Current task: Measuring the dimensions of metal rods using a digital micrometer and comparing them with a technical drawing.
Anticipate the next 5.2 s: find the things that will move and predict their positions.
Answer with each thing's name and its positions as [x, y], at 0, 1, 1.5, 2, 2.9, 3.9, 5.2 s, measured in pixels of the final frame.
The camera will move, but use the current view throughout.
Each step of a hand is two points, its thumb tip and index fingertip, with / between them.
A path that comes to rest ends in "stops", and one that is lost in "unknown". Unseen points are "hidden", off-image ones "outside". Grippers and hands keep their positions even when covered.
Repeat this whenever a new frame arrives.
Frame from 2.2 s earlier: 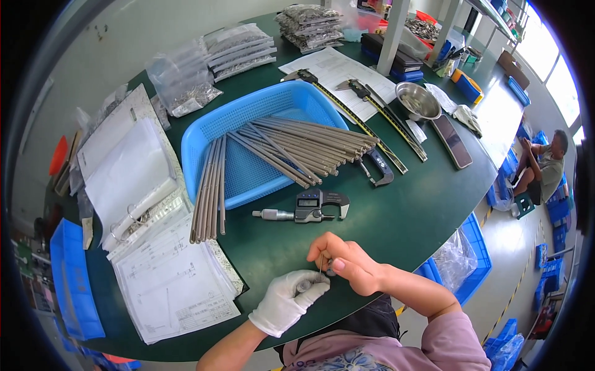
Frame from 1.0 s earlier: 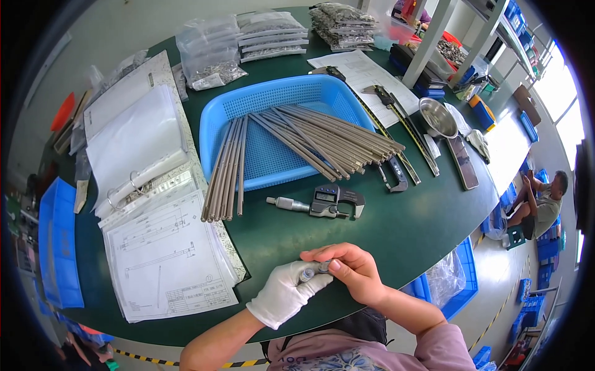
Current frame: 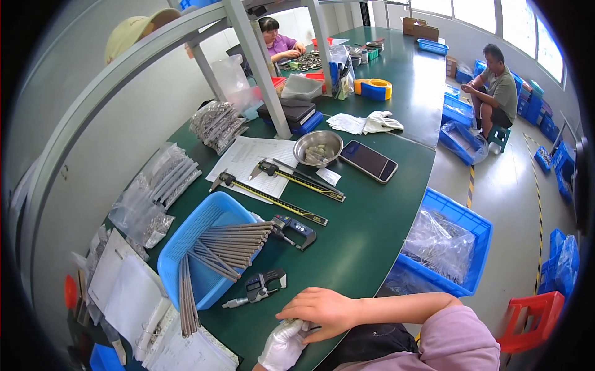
digital micrometer: [258, 288] [258, 288] [258, 288] [258, 288] [258, 288] [258, 288] [276, 295]
left hand: [289, 322]/[296, 310] outside outside outside outside [180, 354]/[184, 354] outside
right hand: [307, 336]/[281, 315] [361, 173]/[368, 173] [251, 360]/[228, 344] [247, 352]/[223, 337] [259, 355]/[231, 351] [290, 324]/[302, 315] [298, 282]/[280, 281]

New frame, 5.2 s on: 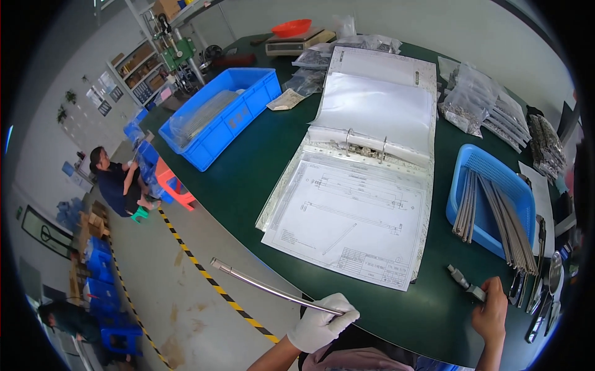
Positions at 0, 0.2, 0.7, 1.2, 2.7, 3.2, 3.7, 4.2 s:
shiny metal rod: [277, 292] [281, 283] [373, 266] [378, 309] [377, 285] [373, 283] [374, 285] [369, 286]
left hand: [356, 317]/[350, 318] [354, 315]/[349, 318] [346, 320]/[344, 327] [333, 341]/[330, 347] [308, 271]/[330, 262] [301, 264]/[330, 257] [304, 263]/[318, 259] [300, 262]/[311, 259]
right hand: [483, 305]/[488, 290] [472, 301]/[481, 289] [471, 292]/[480, 290] [470, 292]/[482, 284] [452, 297]/[447, 301] [448, 297]/[445, 300] [443, 301]/[443, 299] [435, 304]/[436, 301]

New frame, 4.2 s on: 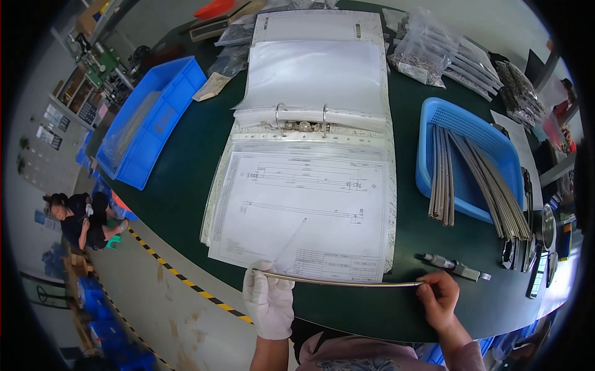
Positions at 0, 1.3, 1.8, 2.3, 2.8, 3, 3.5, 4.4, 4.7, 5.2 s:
shiny metal rod: [340, 284] [336, 283] [336, 283] [335, 285] [336, 286] [329, 291] [310, 300] [314, 293] [314, 292] [312, 298]
left hand: [255, 274]/[266, 267] [253, 276]/[262, 270] [251, 276]/[262, 271] [251, 278]/[260, 272] [251, 279]/[261, 273] [253, 282]/[269, 282] [356, 303]/[366, 303] [342, 294]/[351, 295] [344, 296]/[351, 295] [340, 297]/[358, 303]
right hand: [421, 285]/[421, 282] [416, 286]/[417, 281] [419, 286]/[416, 281] [417, 286]/[415, 282] [416, 287]/[414, 282] [415, 288]/[413, 284] [400, 306]/[398, 303] [393, 307]/[393, 302] [389, 309]/[391, 303] [394, 312]/[398, 305]

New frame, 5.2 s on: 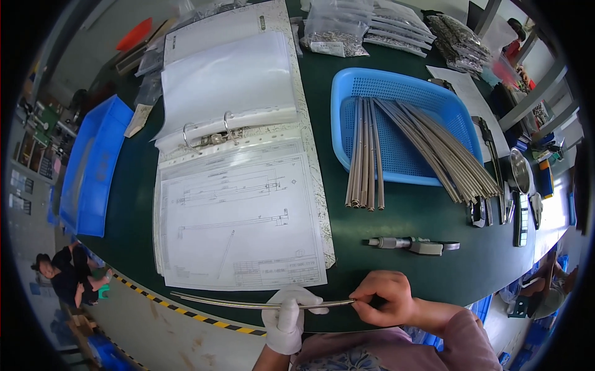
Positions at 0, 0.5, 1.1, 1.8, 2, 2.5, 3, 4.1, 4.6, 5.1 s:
digital micrometer: [422, 246] [422, 246] [413, 249] [369, 267] [363, 266] [361, 273] stops
left hand: [287, 300]/[312, 301] [285, 299]/[307, 297] [294, 296]/[313, 297] [289, 302]/[308, 299] [287, 304]/[306, 302] [288, 303]/[308, 305] [288, 303]/[307, 306] [289, 306]/[305, 310] stops
right hand: [354, 303]/[356, 295] [405, 264]/[418, 237] [413, 252]/[413, 240] [384, 229]/[354, 262] [371, 214]/[344, 261] [369, 222]/[341, 269] [373, 223]/[339, 273] [367, 226]/[334, 275] stops

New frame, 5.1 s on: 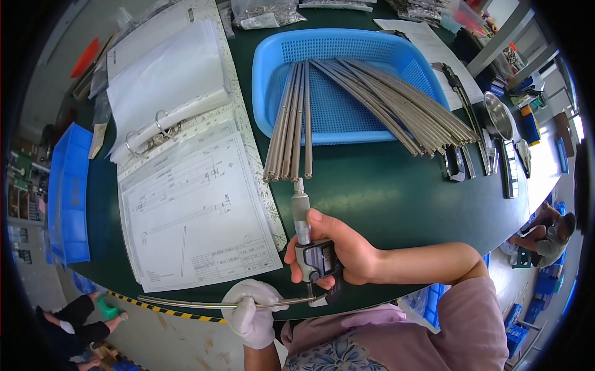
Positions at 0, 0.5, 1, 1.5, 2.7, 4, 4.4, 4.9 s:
digital micrometer: [312, 258] [316, 258] [316, 256] [325, 256] [328, 251] [338, 238] stops
shiny metal rod: [226, 305] [224, 305] [227, 304] [227, 303] [228, 300] [234, 289] stops
left hand: [246, 299]/[267, 300] [244, 298]/[264, 301] [246, 298]/[267, 302] [259, 297]/[278, 294] [263, 292]/[284, 293] [263, 281]/[291, 284] [263, 279]/[290, 282] [245, 283]/[279, 281]
right hand: [316, 201]/[290, 262] [317, 203]/[292, 257] [313, 207]/[296, 259] [326, 209]/[306, 256] [329, 203]/[310, 253] [339, 187]/[321, 238] unknown

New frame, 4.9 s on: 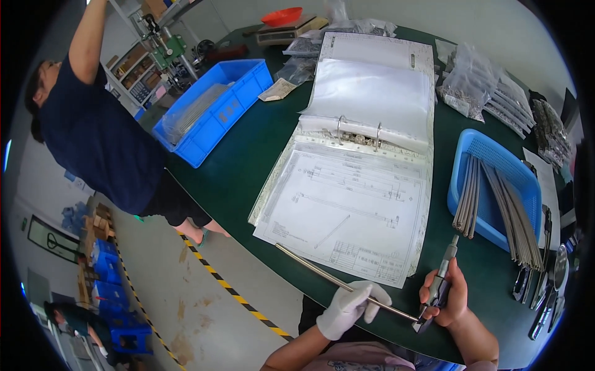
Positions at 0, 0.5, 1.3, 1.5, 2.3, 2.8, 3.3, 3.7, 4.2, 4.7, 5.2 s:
digital micrometer: [438, 290] [436, 292] [435, 293] [429, 291] [426, 292] stops
shiny metal rod: [347, 287] [337, 302] [316, 279] [324, 281] [335, 291] stops
left hand: [366, 284]/[385, 298] [308, 282]/[324, 314] [331, 275]/[331, 279] [350, 278]/[348, 282] [355, 286]/[353, 291] [353, 287]/[351, 290] [355, 288]/[352, 291] [353, 287]/[350, 292] [359, 289]/[356, 293] [360, 290]/[358, 294] [364, 291]/[362, 294]

